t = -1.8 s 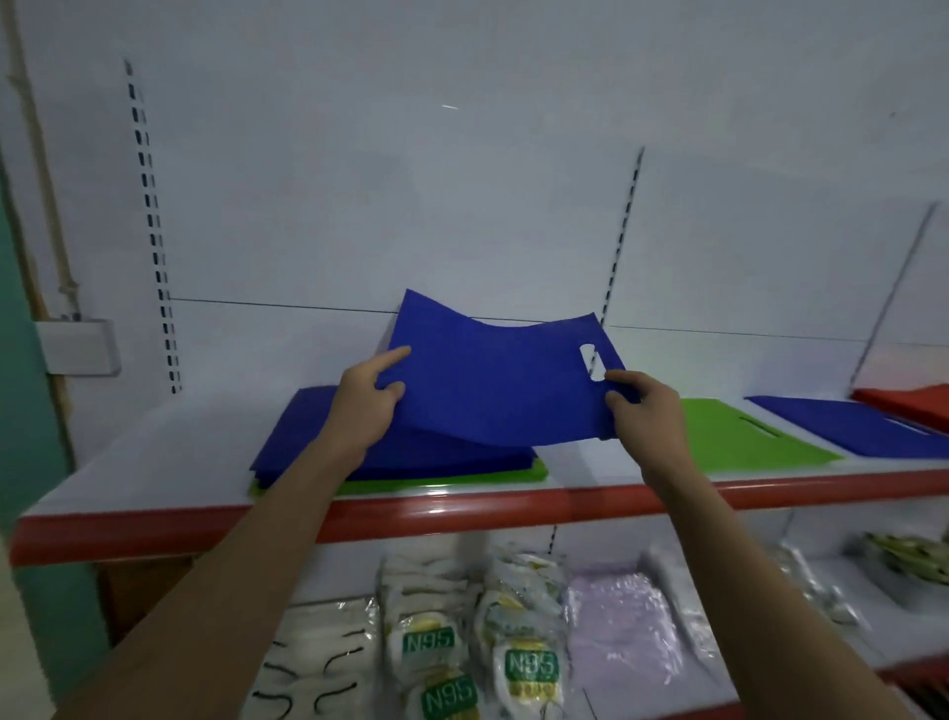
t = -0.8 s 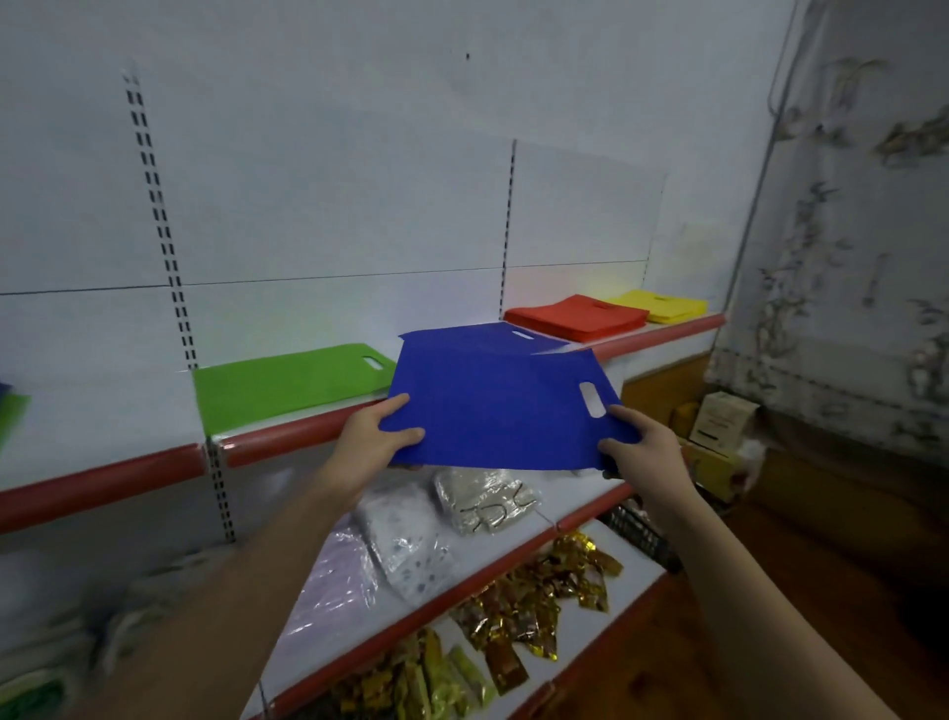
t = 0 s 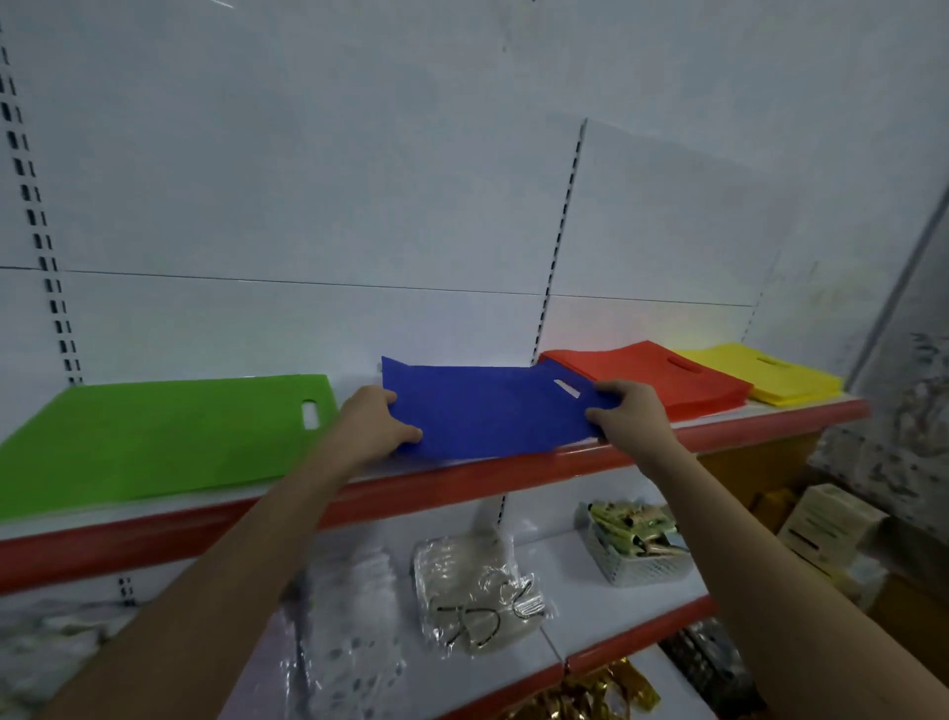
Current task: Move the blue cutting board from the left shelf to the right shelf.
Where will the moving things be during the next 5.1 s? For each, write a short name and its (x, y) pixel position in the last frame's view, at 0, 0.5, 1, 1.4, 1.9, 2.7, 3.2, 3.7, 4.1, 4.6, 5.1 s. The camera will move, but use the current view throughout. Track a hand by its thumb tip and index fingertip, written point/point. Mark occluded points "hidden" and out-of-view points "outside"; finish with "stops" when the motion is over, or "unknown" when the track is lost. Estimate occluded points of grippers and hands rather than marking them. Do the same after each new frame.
left hand: (418, 435)/(401, 430) (448, 425)/(436, 410) (429, 409)/(416, 399) (96, 628)/(102, 618) unknown
right hand: (594, 417)/(598, 387) (584, 405)/(591, 407) (518, 385)/(519, 397) (220, 522)/(245, 539) unknown

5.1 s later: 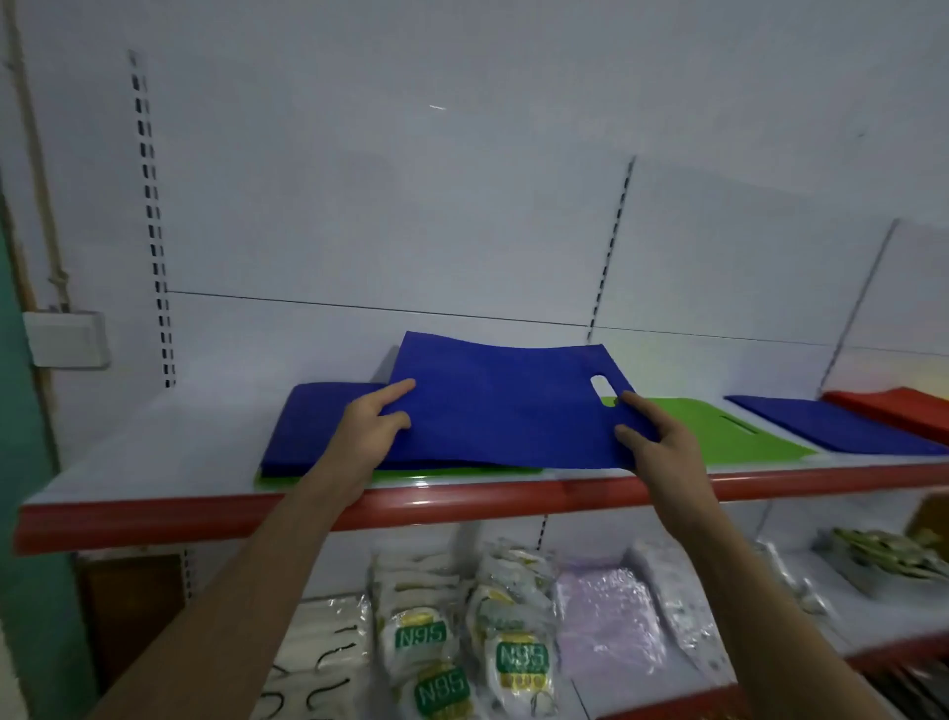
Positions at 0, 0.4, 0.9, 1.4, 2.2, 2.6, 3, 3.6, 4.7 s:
blue flat bag with handle slot: (512, 404) (690, 434) (924, 523) (891, 476) (752, 427) (735, 416) stops
left hand: (404, 416)/(412, 378) (646, 465)/(608, 404) (936, 567)/(860, 486) (928, 498)/(865, 445) (836, 435)/(796, 419) (865, 424)/(839, 414) (894, 502)/(869, 508) outside (302, 411)/(307, 404)
right hand: (622, 426)/(621, 391) (867, 494)/(870, 448) outside outside (918, 432)/(913, 431) (896, 410)/(889, 417) (883, 475)/(877, 491) (785, 693)/(755, 682) (479, 400)/(478, 392)

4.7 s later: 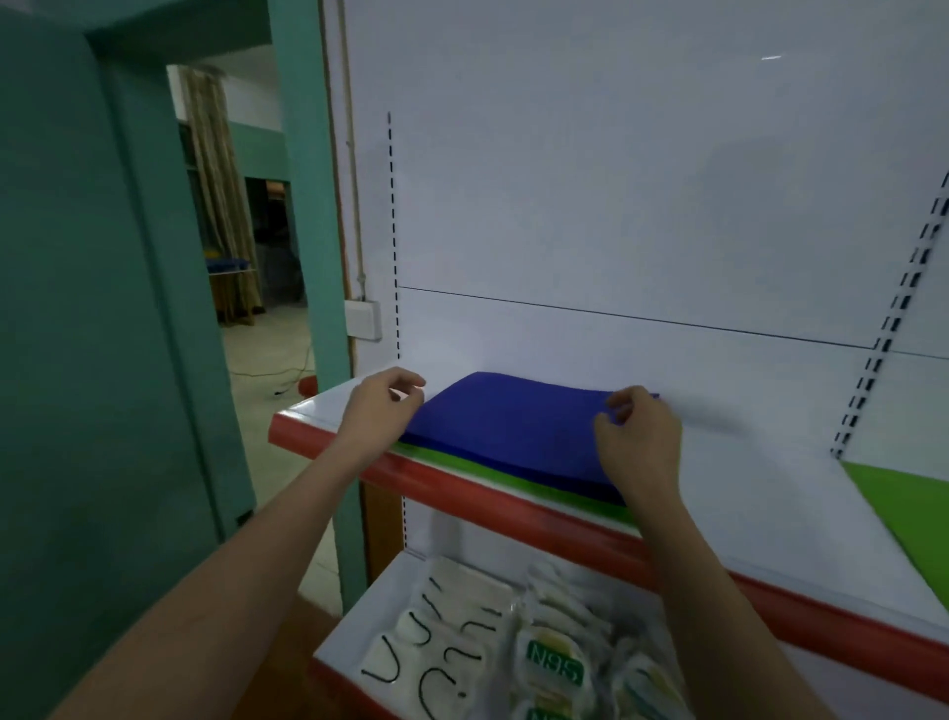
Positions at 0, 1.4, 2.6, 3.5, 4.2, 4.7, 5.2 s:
blue flat bag with handle slot: (519, 423) (527, 403) hidden hidden outside outside outside
left hand: (417, 388)/(425, 383) (447, 405)/(434, 399) outside unknown
right hand: (602, 419)/(604, 409) (656, 438)/(629, 419) unknown

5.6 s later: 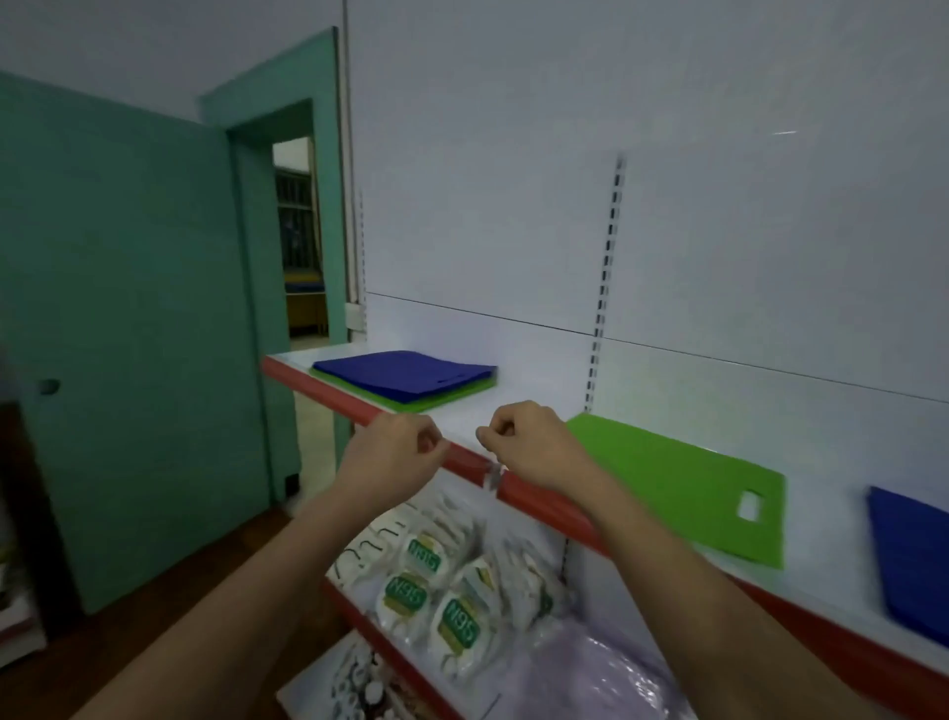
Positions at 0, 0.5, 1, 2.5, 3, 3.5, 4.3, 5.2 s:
blue flat bag with handle slot: (403, 373) (403, 373) (403, 373) (397, 369) (396, 356) (384, 342) (541, 528) outside
left hand: (449, 435)/(442, 445) (245, 423)/(246, 428) (278, 370)/(281, 371) (356, 361)/(359, 359) (352, 358)/(353, 362) (341, 339)/(356, 327) (450, 484)/(488, 438) (877, 583)/(868, 505)
right hand: (480, 432)/(496, 455) (268, 426)/(283, 440) (276, 373)/(288, 373) (438, 388)/(433, 378) (431, 374)/(424, 366) (410, 360)/(412, 342) outside/(645, 676) outside

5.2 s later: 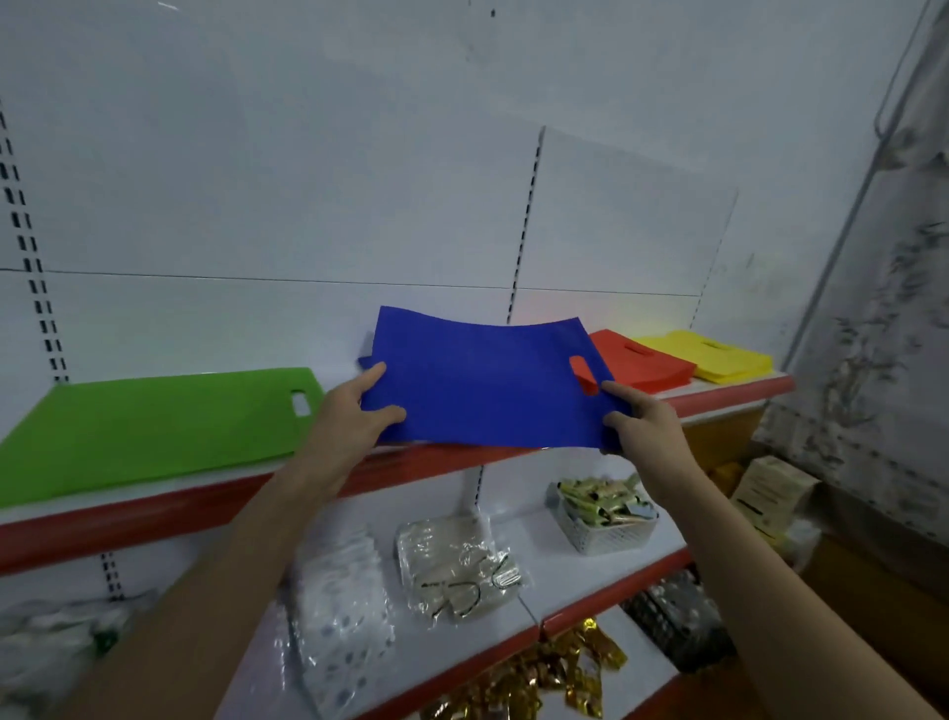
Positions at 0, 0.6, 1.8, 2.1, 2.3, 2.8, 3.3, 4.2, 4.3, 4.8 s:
blue flat bag with handle slot: (489, 383) (468, 387) hidden hidden hidden hidden hidden hidden hidden (465, 372)
left hand: (401, 412)/(380, 366) (425, 410)/(422, 404) outside unknown
right hand: (613, 417)/(604, 386) (551, 379)/(552, 386) outside unknown

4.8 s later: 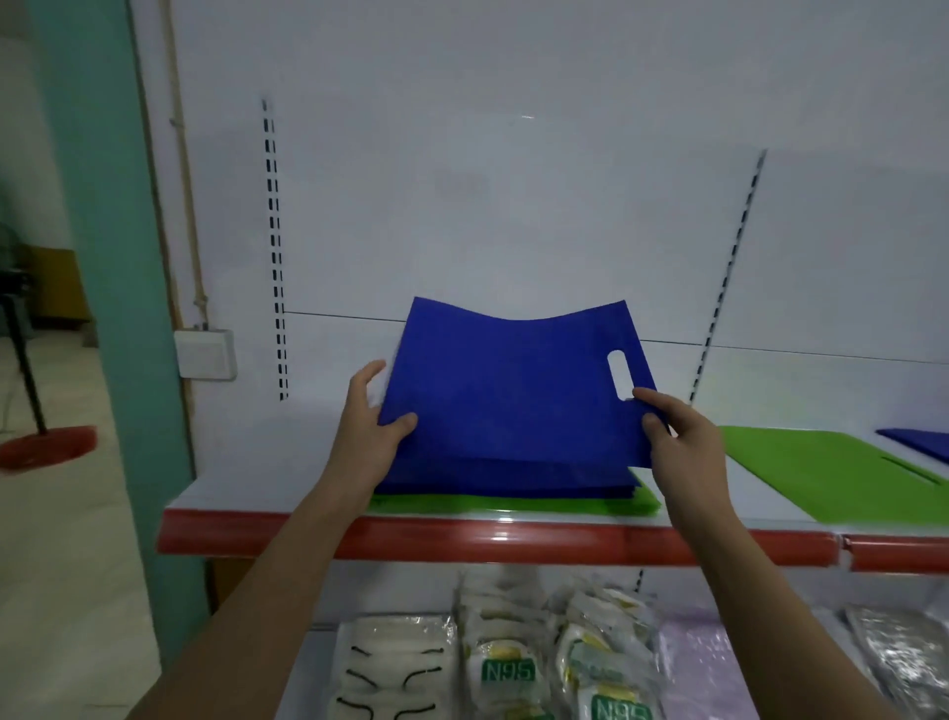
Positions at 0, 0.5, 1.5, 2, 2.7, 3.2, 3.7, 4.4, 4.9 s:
blue flat bag with handle slot: (519, 389) (720, 449) outside outside outside outside outside hidden hidden
left hand: (411, 411)/(394, 363) (592, 439)/(592, 394) outside outside outside outside outside (696, 691)/(640, 665) (436, 493)/(445, 487)
right hand: (658, 416)/(636, 393) (900, 519)/(894, 468) outside outside outside outside outside (700, 657)/(702, 672) (607, 441)/(598, 434)

